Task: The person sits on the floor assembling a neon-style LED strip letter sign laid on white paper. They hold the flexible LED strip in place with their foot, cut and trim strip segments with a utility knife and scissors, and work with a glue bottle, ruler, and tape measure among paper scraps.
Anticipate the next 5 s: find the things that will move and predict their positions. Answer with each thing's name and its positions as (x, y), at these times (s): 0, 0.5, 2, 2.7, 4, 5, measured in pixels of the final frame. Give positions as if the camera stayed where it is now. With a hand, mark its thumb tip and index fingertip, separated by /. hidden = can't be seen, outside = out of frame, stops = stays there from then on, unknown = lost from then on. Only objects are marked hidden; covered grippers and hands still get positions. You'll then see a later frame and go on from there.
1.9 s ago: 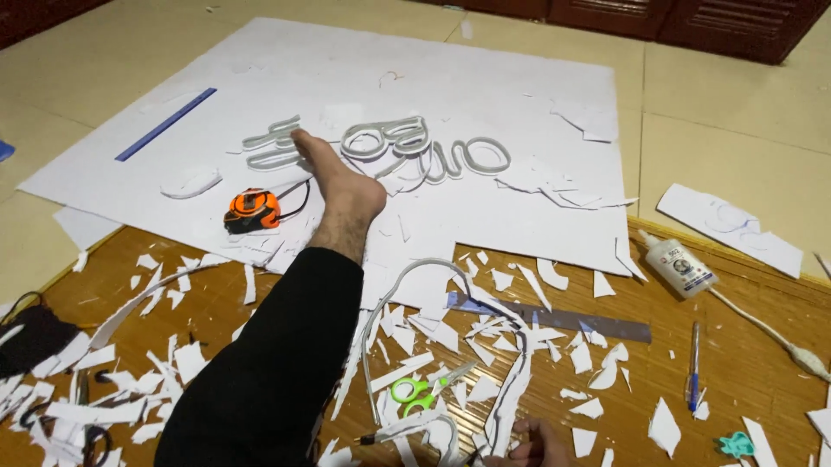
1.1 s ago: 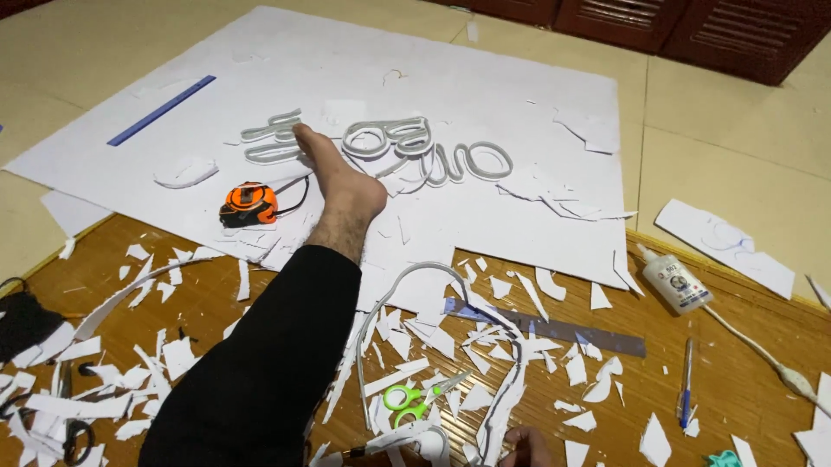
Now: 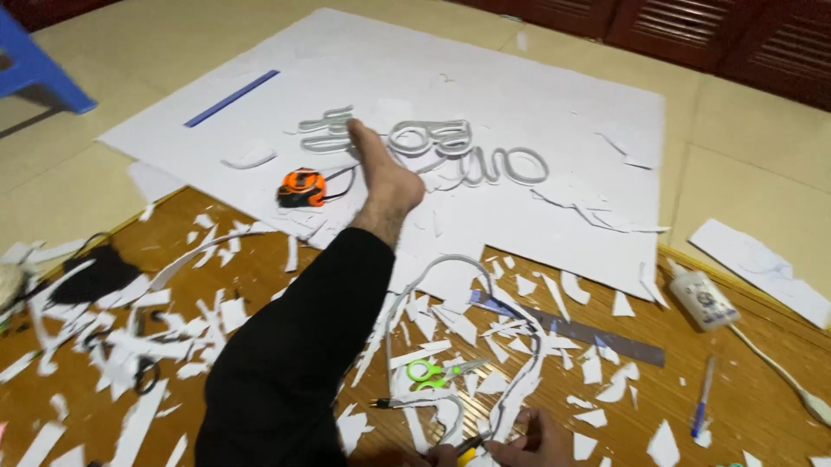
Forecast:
yellow and black utility knife: (469, 450) (475, 426) (479, 429) (465, 422) (464, 405) (487, 409)
left hand: (381, 129)/(358, 132) (362, 121)/(367, 136) (355, 123)/(359, 135) (378, 131)/(364, 135) (359, 127)/(363, 136) (380, 132)/(363, 139)
right hand: (492, 446)/(517, 426) (491, 437)/(521, 423) (490, 432)/(517, 419) (494, 430)/(519, 430) (486, 432)/(515, 432) (505, 433)/(510, 435)

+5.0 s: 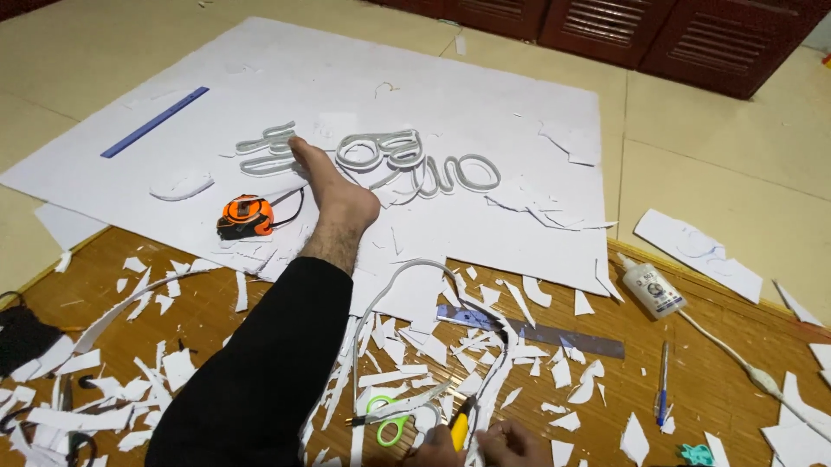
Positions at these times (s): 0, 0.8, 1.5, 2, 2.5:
yellow and black utility knife: (460, 424) (465, 437) (456, 445) (450, 450) (448, 457)
left hand: (323, 149)/(307, 155) (351, 171)/(304, 148) (350, 177)/(302, 144) (357, 177)/(303, 144) (353, 159)/(309, 152)
right hand: (482, 439)/(487, 441) (488, 423)/(497, 433) (486, 421)/(492, 430) (487, 425)/(491, 434) (473, 448)/(489, 446)

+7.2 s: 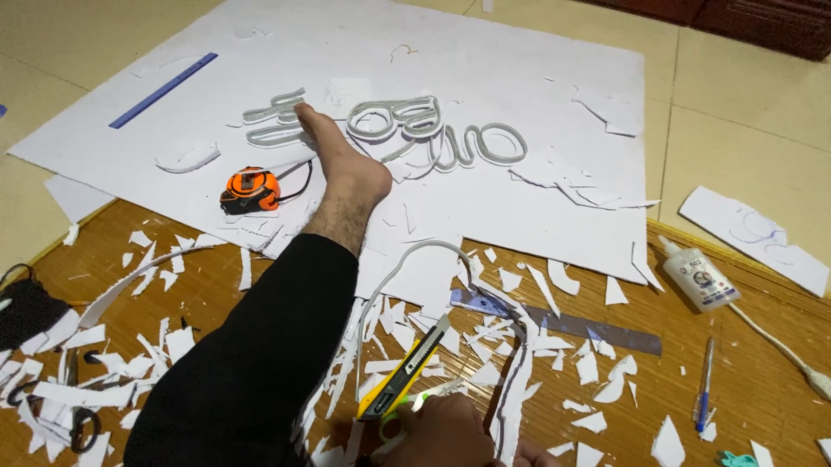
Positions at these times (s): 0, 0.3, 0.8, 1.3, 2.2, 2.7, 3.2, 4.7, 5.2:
left hand: (355, 161)/(308, 107) (291, 117)/(309, 123) (314, 121)/(296, 119) (294, 119)/(300, 128) (348, 132)/(296, 115) (346, 138)/(299, 121) (348, 164)/(298, 115) (344, 175)/(297, 115) (353, 132)/(300, 113)
right hand: (442, 428)/(443, 432) (443, 456)/(417, 416) unknown

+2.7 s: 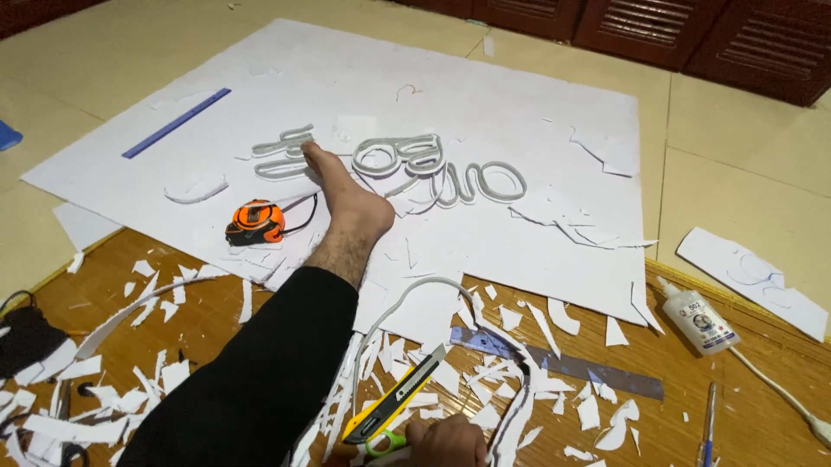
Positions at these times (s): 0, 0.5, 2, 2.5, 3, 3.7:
curved LED strip on white foam backing: (523, 396) (525, 393) (526, 397) (532, 401) (523, 425) (535, 415)
left hand: (360, 173)/(316, 155) (361, 197)/(315, 150) (357, 207)/(314, 150) (367, 166)/(317, 147) (315, 158)/(313, 161) (309, 154)/(316, 159)
right hand: (429, 455)/(441, 446) outside/(442, 443) (451, 456)/(454, 438) unknown

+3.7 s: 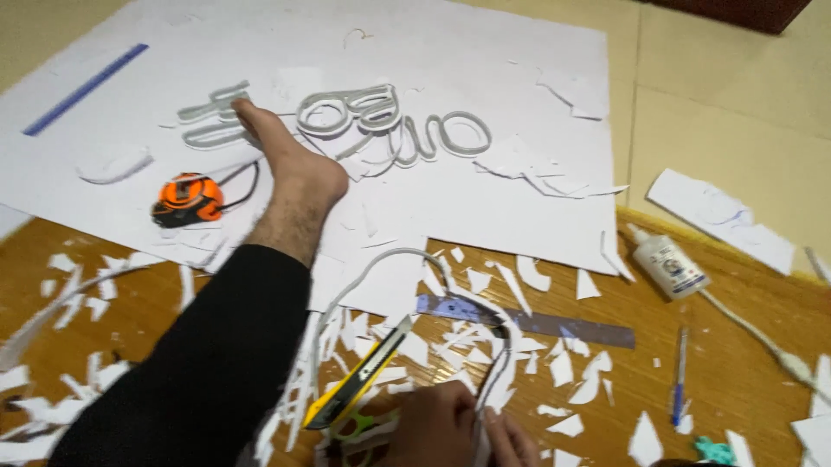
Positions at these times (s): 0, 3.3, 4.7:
yellow and black utility knife: (358, 375) (457, 386) (438, 392)
curved LED strip on white foam backing: (500, 371) (552, 338) (587, 374)
left hand: (235, 116)/(250, 123) (260, 116)/(253, 123) (227, 126)/(249, 137)
right hand: (492, 423)/(482, 425) (515, 394)/(526, 386) (476, 456)/(482, 427)

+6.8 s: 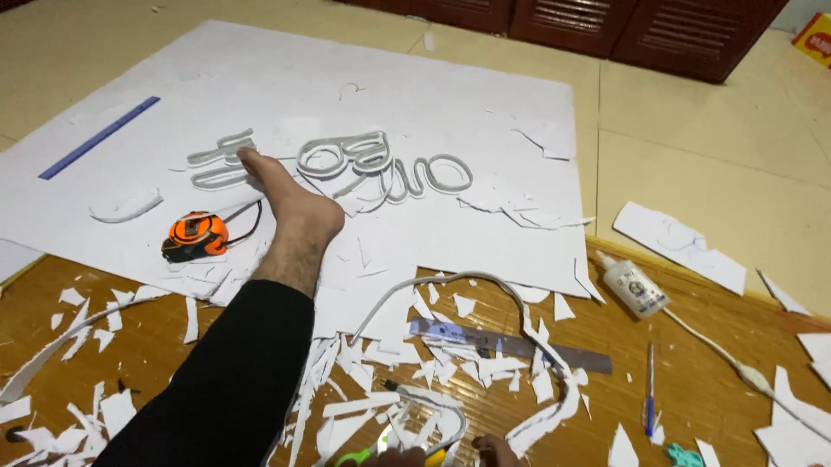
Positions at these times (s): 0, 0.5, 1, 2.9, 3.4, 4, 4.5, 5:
left hand: (238, 163)/(265, 173) (242, 160)/(267, 173) (287, 160)/(256, 165) (236, 163)/(266, 170) (240, 160)/(266, 170) (254, 155)/(268, 169) (257, 158)/(269, 171) (306, 159)/(265, 155)

